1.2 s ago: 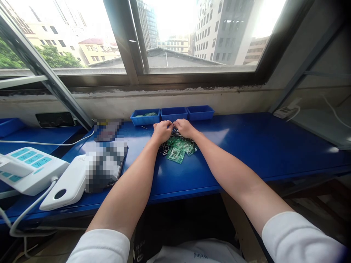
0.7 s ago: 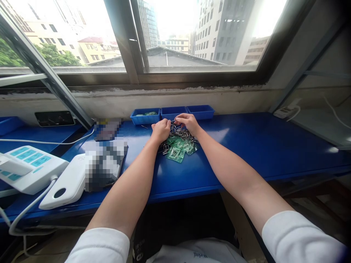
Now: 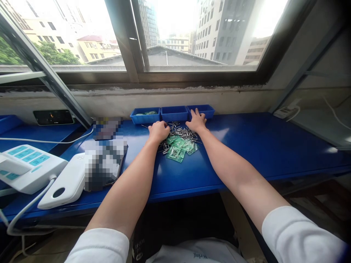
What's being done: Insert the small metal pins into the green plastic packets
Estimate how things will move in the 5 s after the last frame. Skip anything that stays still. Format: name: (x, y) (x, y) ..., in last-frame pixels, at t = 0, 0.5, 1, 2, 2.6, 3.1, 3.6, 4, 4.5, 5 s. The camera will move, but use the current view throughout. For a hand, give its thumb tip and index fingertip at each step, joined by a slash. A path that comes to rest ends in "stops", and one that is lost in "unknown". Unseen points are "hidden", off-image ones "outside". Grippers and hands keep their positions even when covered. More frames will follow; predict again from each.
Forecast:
small metal pin: hidden hidden hidden (175, 121) (183, 111) (178, 110) hidden hidden hidden hidden
left hand: (168, 127)/(167, 127) (166, 128)/(162, 127) (168, 128)/(167, 127) (175, 124)/(176, 125) (166, 123)/(164, 118) (167, 127)/(166, 125) (167, 128)/(166, 126) (169, 129)/(168, 130) (170, 129)/(169, 129) (176, 126)/(176, 124)
right hand: (187, 123)/(191, 111) (175, 128)/(178, 126) (175, 130)/(176, 130) (174, 119)/(178, 127) (183, 116)/(182, 111) (177, 122)/(177, 111) (175, 121)/(179, 111) (172, 131)/(174, 130) (174, 129)/(175, 131) (173, 117)/(174, 121)

